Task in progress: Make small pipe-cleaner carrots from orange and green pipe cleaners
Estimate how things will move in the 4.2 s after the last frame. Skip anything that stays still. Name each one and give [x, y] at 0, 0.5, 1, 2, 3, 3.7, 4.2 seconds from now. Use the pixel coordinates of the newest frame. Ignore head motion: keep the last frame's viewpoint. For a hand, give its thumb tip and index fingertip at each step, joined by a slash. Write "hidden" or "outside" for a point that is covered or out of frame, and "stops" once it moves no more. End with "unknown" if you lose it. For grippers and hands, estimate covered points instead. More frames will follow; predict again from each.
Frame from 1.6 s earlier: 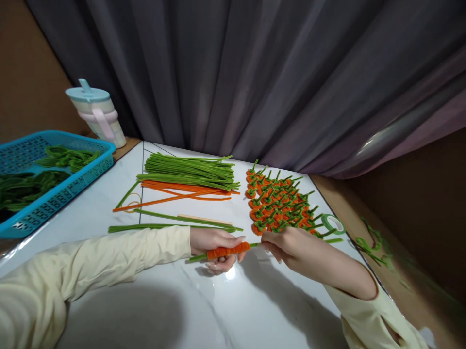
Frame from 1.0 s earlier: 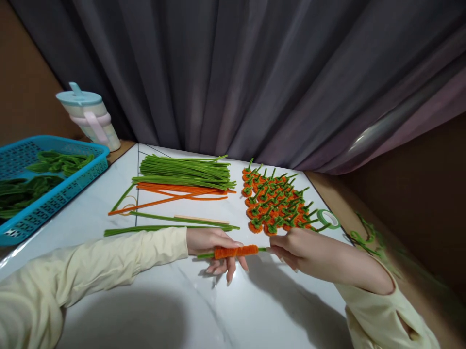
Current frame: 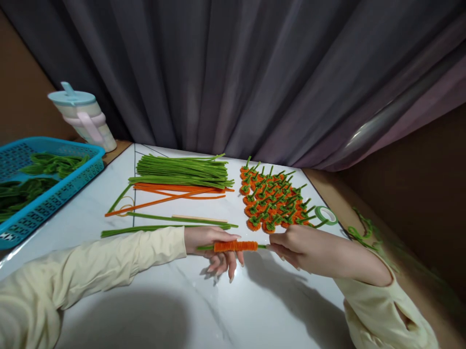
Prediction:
orange pipe-cleaner coil on green stem: [235, 246] [235, 251] [236, 252] [234, 252] [224, 254] [219, 241] [220, 245]
left hand: [239, 237]/[242, 265] [239, 245]/[240, 265] [235, 258]/[238, 264] [238, 254]/[247, 272] [241, 243]/[241, 267] [239, 227]/[233, 235] [239, 228]/[237, 245]
right hand: [274, 246]/[276, 257] [273, 247]/[279, 257] [273, 248]/[280, 259] [273, 250]/[277, 258] [258, 250]/[260, 257] [263, 285]/[245, 286] [236, 283]/[234, 281]

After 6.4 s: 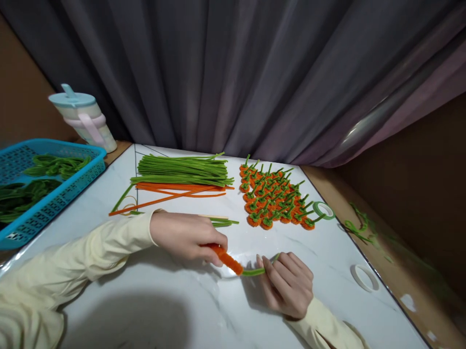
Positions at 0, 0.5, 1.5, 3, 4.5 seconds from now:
orange pipe-cleaner coil on green stem: [228, 260] [221, 224] [220, 224] [228, 214] [232, 222]
left hand: [222, 266]/[217, 266] [239, 216]/[221, 227] [241, 211]/[221, 221] [238, 196]/[226, 211] [236, 216]/[237, 226]
right hand: [260, 261]/[259, 268] [261, 254]/[255, 236] [228, 265]/[226, 260] [239, 246]/[234, 247] [243, 242]/[235, 235]

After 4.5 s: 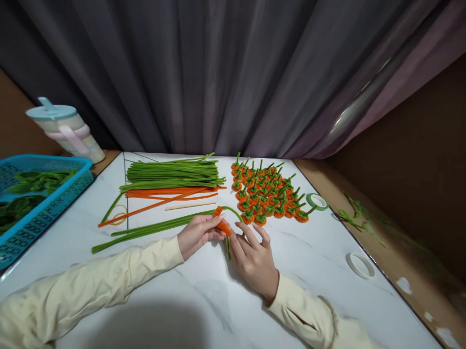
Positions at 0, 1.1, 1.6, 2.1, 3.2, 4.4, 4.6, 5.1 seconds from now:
orange pipe-cleaner coil on green stem: [222, 222] [218, 217] [220, 220] [222, 225] [234, 231] [239, 244] [234, 234] [226, 256]
left hand: [225, 215]/[228, 226] [219, 207]/[223, 219] [219, 205]/[224, 219] [230, 205]/[227, 225] [238, 222]/[221, 242] [216, 233]/[215, 234] [210, 220]/[211, 220] [230, 253]/[231, 251]
right hand: [234, 241]/[226, 234] [239, 234]/[232, 228] [230, 240]/[226, 238] [233, 238]/[225, 229] [250, 238]/[248, 242] [261, 256]/[249, 255] [262, 254]/[251, 251] [254, 259]/[245, 254]

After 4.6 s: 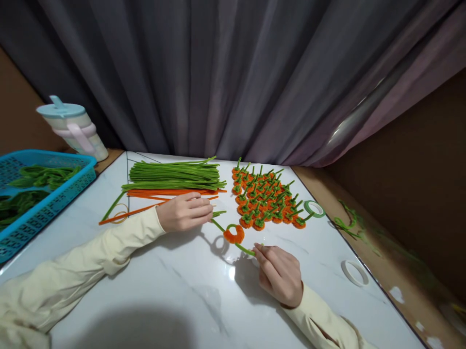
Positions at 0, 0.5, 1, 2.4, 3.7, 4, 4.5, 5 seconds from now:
orange pipe-cleaner coil on green stem: [234, 237] [225, 257] [222, 252] [218, 263] [215, 266] [217, 265] [213, 265] [212, 262]
left hand: [211, 222]/[212, 222] [230, 254]/[230, 254] [227, 257]/[218, 260] [228, 266]/[228, 275] [206, 267]/[212, 276] [218, 273]/[221, 275] [225, 275]/[216, 287] [223, 269]/[215, 281]
right hand: [261, 257]/[250, 254] [253, 261]/[244, 256] [254, 254]/[244, 244] [256, 252]/[242, 236] [240, 274]/[233, 274] [243, 273]/[235, 273] [239, 274]/[236, 281] [242, 271]/[239, 278]

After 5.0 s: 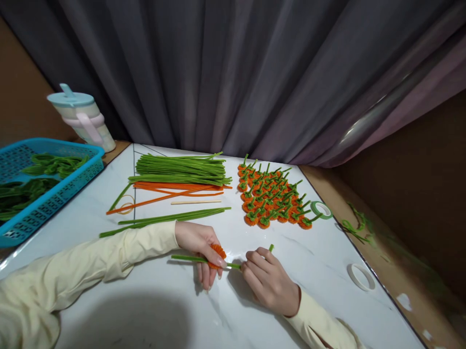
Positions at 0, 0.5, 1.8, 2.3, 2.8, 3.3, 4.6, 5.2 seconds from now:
orange pipe-cleaner coil on green stem: [217, 257] [217, 252] [239, 257] [237, 262] [239, 260] [240, 259] [234, 245] [233, 236]
left hand: [229, 265]/[220, 276] [229, 262]/[222, 272] [231, 266]/[233, 264] [226, 259]/[223, 264] [229, 255]/[231, 256] [239, 252]/[234, 260] [221, 245]/[225, 245] [234, 229]/[228, 219]
right hand: [248, 268]/[244, 275] [253, 265]/[246, 272] [240, 267]/[241, 256] [233, 271]/[232, 258] [235, 269]/[235, 255] [239, 265]/[234, 258] [236, 236]/[231, 238] [241, 236]/[233, 225]

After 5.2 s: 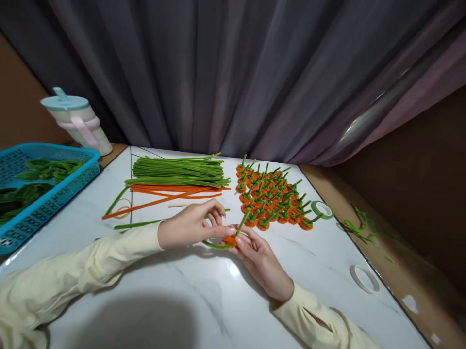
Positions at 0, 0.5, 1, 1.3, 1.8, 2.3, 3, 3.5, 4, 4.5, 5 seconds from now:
orange pipe-cleaner coil on green stem: [231, 239] [229, 246] [231, 238] [230, 237] [231, 238] [230, 249] [229, 250] [226, 255] [226, 255] [225, 260] [232, 241]
left hand: [232, 232]/[225, 222] [232, 240]/[227, 241] [229, 236]/[227, 234] [226, 236]/[225, 229] [223, 242]/[228, 237] [221, 248]/[226, 244] [219, 247]/[227, 244] [215, 252]/[225, 251] [218, 255]/[225, 253] [217, 258]/[224, 257] [229, 235]/[227, 221]
right hand: [239, 239]/[231, 228] [233, 249]/[234, 237] [233, 244]/[236, 235] [232, 242]/[231, 233] [232, 246]/[232, 242] [231, 258]/[230, 256] [230, 257]/[227, 257] [229, 261]/[224, 263] [231, 266]/[224, 258] [231, 268]/[222, 267] [238, 251]/[237, 243]

